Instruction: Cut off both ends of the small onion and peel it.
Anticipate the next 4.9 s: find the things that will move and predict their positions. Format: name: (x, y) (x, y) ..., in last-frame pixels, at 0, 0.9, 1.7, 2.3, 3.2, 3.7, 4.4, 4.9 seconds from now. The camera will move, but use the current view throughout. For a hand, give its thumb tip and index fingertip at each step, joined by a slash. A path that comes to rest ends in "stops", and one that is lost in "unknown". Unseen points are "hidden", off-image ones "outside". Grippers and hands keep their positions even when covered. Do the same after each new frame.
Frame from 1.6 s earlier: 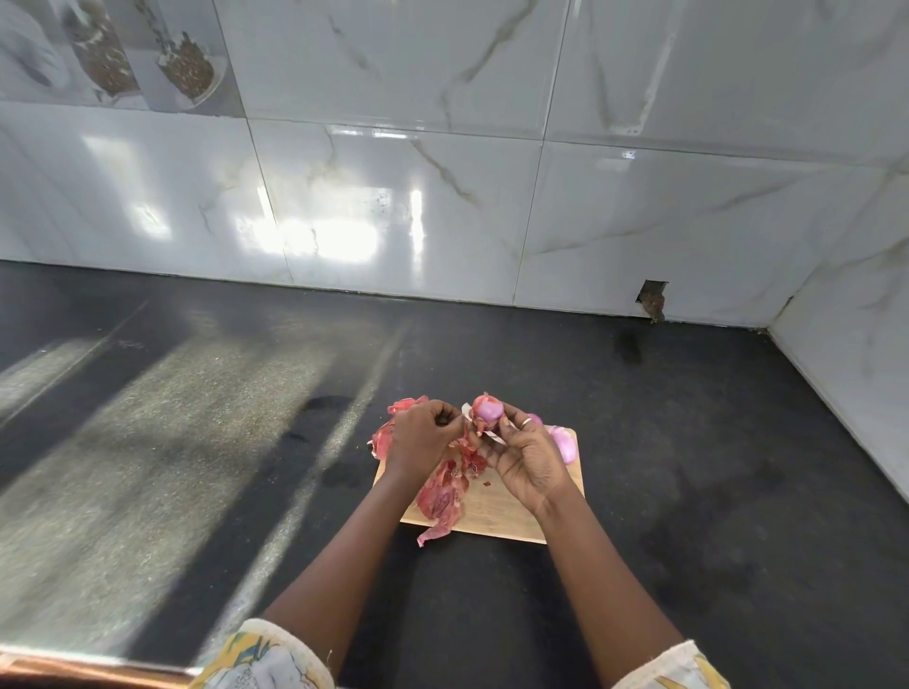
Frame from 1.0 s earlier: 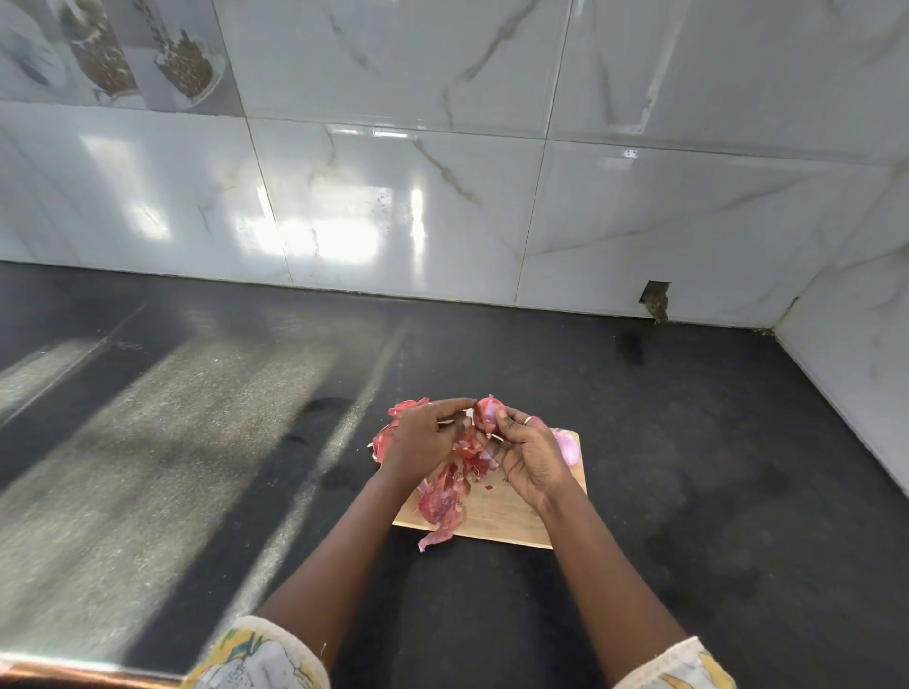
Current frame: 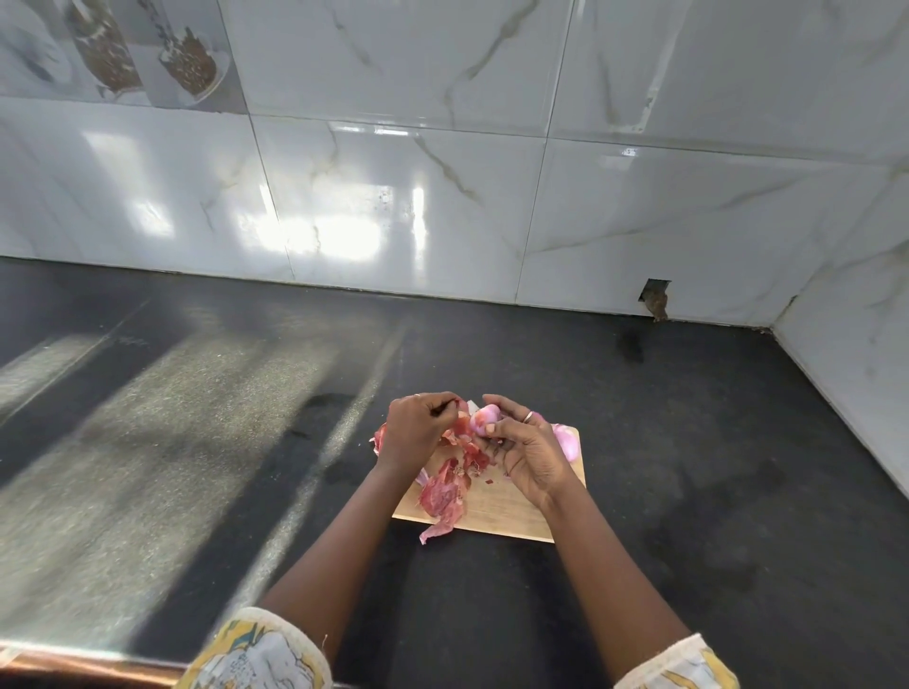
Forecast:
left hand: (450, 403)/(463, 407) (478, 436)/(474, 425) (476, 420)/(470, 426) (459, 417)/(458, 415) (475, 418)/(476, 419) (479, 434)/(486, 426) (478, 433)/(477, 421) (483, 436)/(478, 415)
right hand: (483, 430)/(479, 402) (483, 434)/(484, 416) (483, 428)/(479, 413) (482, 438)/(482, 409) (496, 452)/(496, 405) stops

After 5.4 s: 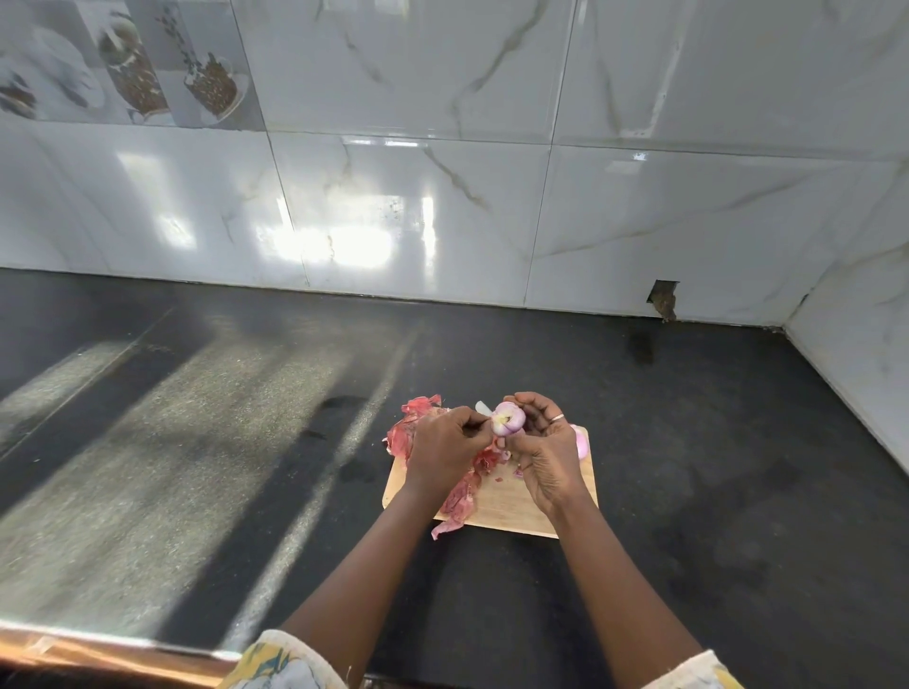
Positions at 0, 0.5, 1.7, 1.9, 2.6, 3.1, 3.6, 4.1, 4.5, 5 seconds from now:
small red onion: (507, 418) (514, 423) (514, 410) (511, 410) (497, 415) (487, 432) (489, 438) (466, 422) stops
black-handled kitchen knife: (484, 411) (484, 411) (484, 411) (484, 411) (484, 411) (484, 411) (484, 411) (524, 442) (531, 432) (496, 427)
left hand: (489, 423)/(484, 423) (483, 426)/(476, 423) (462, 412)/(474, 407) (464, 432)/(474, 409) (479, 416)/(485, 416) (462, 416)/(474, 423) (494, 445)/(490, 416) (486, 438)/(473, 406) (452, 411)/(466, 403) (454, 412)/(471, 413)
right hand: (499, 447)/(511, 402) (511, 446)/(513, 408) (523, 411)/(516, 421) (519, 408)/(510, 415) (505, 404)/(481, 413) (491, 407)/(475, 418) (504, 408)/(485, 450) (548, 469)/(545, 456) (547, 449)/(546, 464) (490, 438)/(481, 457)

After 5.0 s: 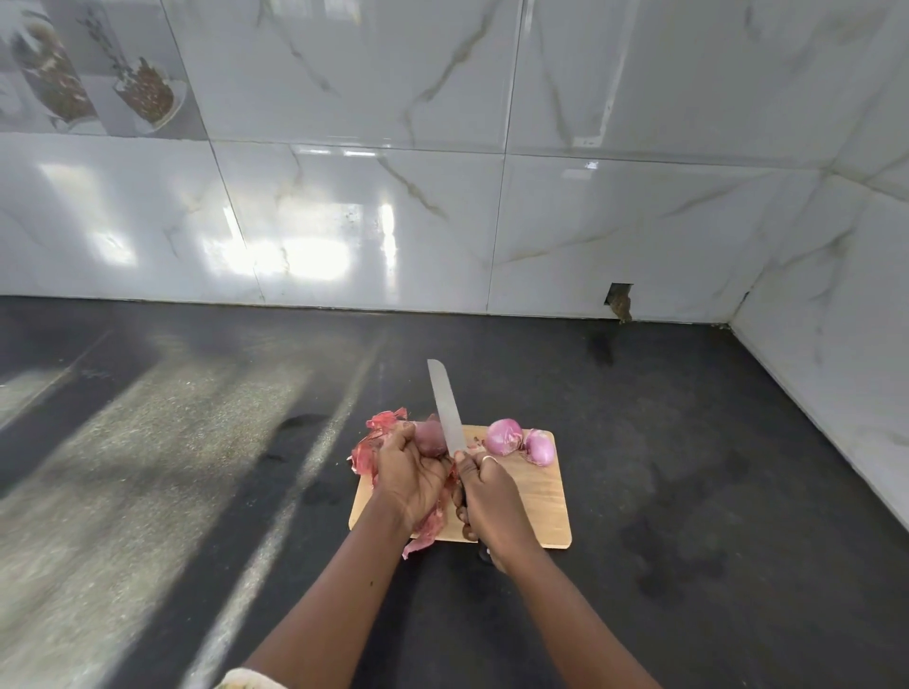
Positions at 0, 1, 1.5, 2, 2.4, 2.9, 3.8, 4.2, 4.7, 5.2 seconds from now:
small red onion: (430, 436) (433, 434) (447, 442) (448, 441) (424, 420) (430, 437) (448, 447) (437, 451) (428, 439) (424, 442)
black-handled kitchen knife: (457, 448) (453, 439) (461, 433) (461, 432) (479, 435) (477, 447) (455, 418) stops
left hand: (420, 426)/(437, 427) (434, 425)/(437, 432) (446, 432)/(449, 437) (442, 424)/(462, 432) (412, 401)/(430, 407) (408, 397)/(447, 423) (430, 413)/(460, 439) (422, 414)/(455, 433) (399, 404)/(441, 422) (420, 433)/(441, 423)
right hand: (457, 450)/(449, 471) (466, 444)/(458, 461) (467, 436)/(459, 457) (465, 434)/(449, 456) (501, 453)/(499, 455) (478, 449)/(489, 443) (459, 430)/(457, 428) (458, 438)/(461, 425) (482, 445)/(458, 441) (473, 457)/(457, 455)

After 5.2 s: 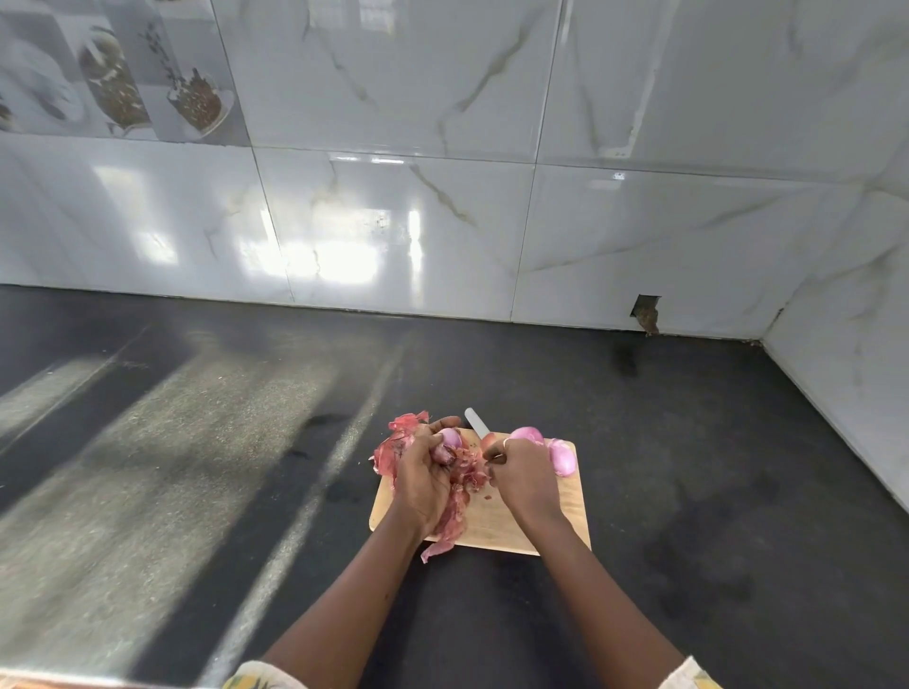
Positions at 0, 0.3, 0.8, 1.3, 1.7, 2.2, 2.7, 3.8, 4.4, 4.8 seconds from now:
small red onion: (446, 446) (455, 439) (458, 437) (462, 436) (461, 442) (475, 445) (484, 448) (491, 456) (496, 467) (507, 482)
black-handled kitchen knife: (481, 429) (481, 429) (481, 429) (481, 429) (481, 429) (481, 429) (481, 429) (512, 470) (531, 479) (538, 498)
left hand: (442, 437)/(463, 428) (458, 435)/(467, 424) (457, 429)/(476, 429) (453, 424)/(479, 431) (452, 439)/(472, 432) (468, 440)/(482, 430) (475, 453)/(495, 436) (504, 459)/(499, 443) (491, 464)/(502, 473) (504, 471)/(511, 486)
right hand: (494, 463)/(478, 461) (473, 437)/(471, 424) (476, 442)/(478, 455) (484, 444)/(478, 446) (489, 433)/(479, 436) (496, 443)/(487, 443) (502, 460)/(499, 447) (515, 490)/(523, 486) (521, 511)/(524, 512) (528, 524)/(542, 495)

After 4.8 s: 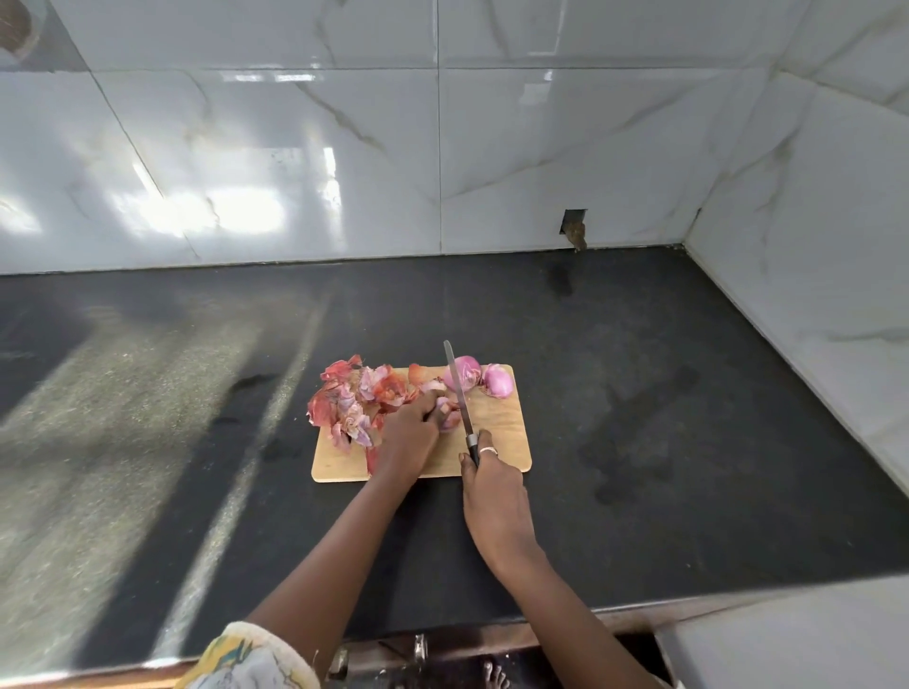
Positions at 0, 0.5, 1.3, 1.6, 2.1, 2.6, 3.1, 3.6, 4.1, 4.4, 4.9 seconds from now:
small red onion: (446, 412) (448, 409) (449, 408) (450, 412) (436, 408) (435, 409) (435, 409) (432, 410) (420, 405) (413, 397) (401, 400)
black-handled kitchen knife: (467, 420) (462, 421) (461, 416) (456, 403) (446, 416) (447, 417) (448, 425) (448, 437) (463, 434) (461, 421) (457, 418)
left hand: (442, 403)/(451, 415) (445, 396)/(448, 401) (442, 401)/(447, 411) (437, 403)/(444, 415) (423, 400)/(432, 406) (423, 406)/(433, 415) (424, 405)/(436, 412) (419, 410)/(443, 407) (405, 402)/(421, 384) (397, 388)/(418, 377) (397, 381)/(410, 372)
right hand: (468, 448)/(481, 419) (474, 466)/(490, 415) (476, 447)/(474, 417) (463, 425)/(459, 415) (462, 443)/(459, 418) (451, 443)/(447, 435) (453, 450)/(450, 442) (465, 478)/(464, 443) (464, 459)/(466, 448) (471, 442)/(472, 418) (469, 440)/(476, 407)

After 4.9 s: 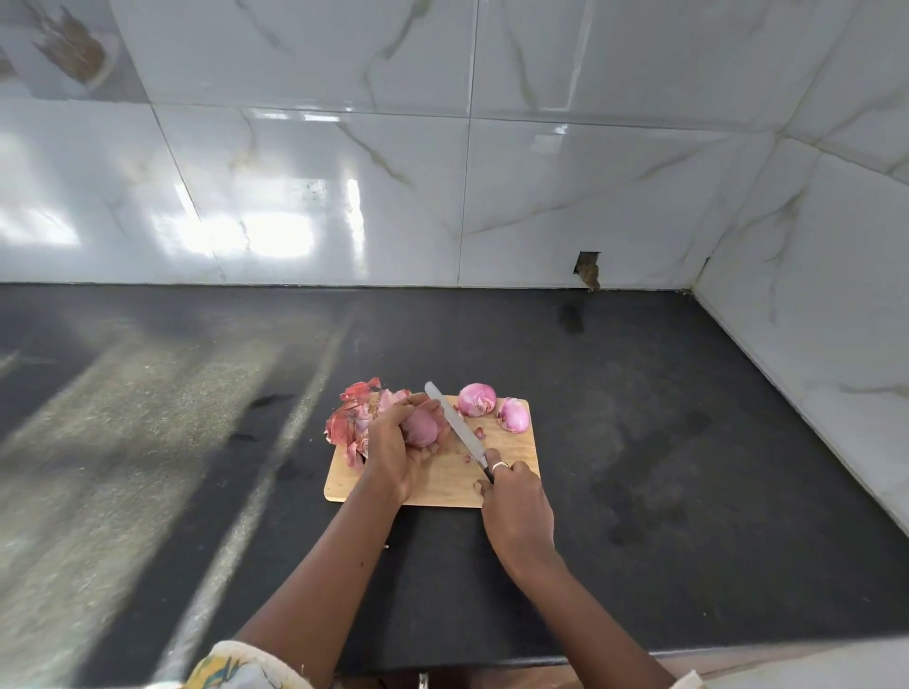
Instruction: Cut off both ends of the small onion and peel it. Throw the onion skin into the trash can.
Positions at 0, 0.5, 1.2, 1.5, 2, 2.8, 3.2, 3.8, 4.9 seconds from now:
small red onion: (420, 426) (409, 414) (472, 405) (517, 422) (509, 434) stops
black-handled kitchen knife: (474, 448) (466, 443) (481, 460) (481, 460) (475, 452) (473, 425) (487, 398) (425, 406) (448, 411)
pile of onion skins: (364, 419) (364, 419) (364, 419) (364, 419) (364, 419) (364, 419) (363, 422) (385, 423) (380, 427)
left hand: (416, 407)/(430, 399) (404, 395)/(428, 392) (461, 379)/(491, 390) (464, 385)/(462, 373) (439, 372)/(439, 364) (471, 406)/(469, 412) (445, 407)/(457, 398) (375, 394)/(366, 382) (330, 375)/(336, 368)
right hand: (484, 470)/(491, 437) (486, 460)/(479, 436) (468, 421)/(475, 397) (507, 439)/(513, 417) (483, 445)/(499, 446) (462, 443)/(465, 447) (476, 427)/(480, 425) (424, 430)/(424, 428) (412, 425)/(436, 396)

